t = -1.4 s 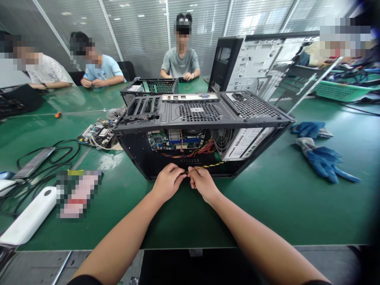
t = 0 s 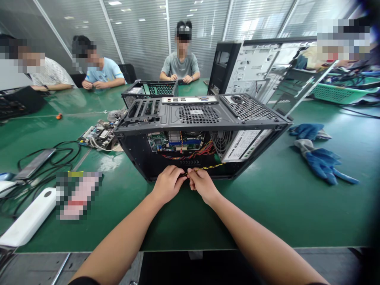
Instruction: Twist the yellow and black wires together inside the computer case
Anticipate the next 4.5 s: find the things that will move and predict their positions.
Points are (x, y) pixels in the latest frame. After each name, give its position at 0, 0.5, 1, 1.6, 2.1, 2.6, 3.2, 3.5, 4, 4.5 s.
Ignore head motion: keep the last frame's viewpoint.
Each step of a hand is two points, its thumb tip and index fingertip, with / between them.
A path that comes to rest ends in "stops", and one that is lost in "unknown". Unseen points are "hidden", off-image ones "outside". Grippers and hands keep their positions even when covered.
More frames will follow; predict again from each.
left hand: (185, 177)/(184, 175) (185, 176)/(183, 176) (184, 174)/(183, 177) (185, 174)/(183, 175) (185, 177)/(184, 175) (185, 175)/(184, 174) (185, 172)/(184, 172) (186, 173)/(184, 173) (184, 169)/(183, 171) (185, 169)/(184, 166)
right hand: (186, 167)/(188, 178) (186, 168)/(189, 179) (187, 167)/(189, 177) (188, 167)/(190, 177) (188, 166)/(190, 175) (188, 165)/(189, 172) stops

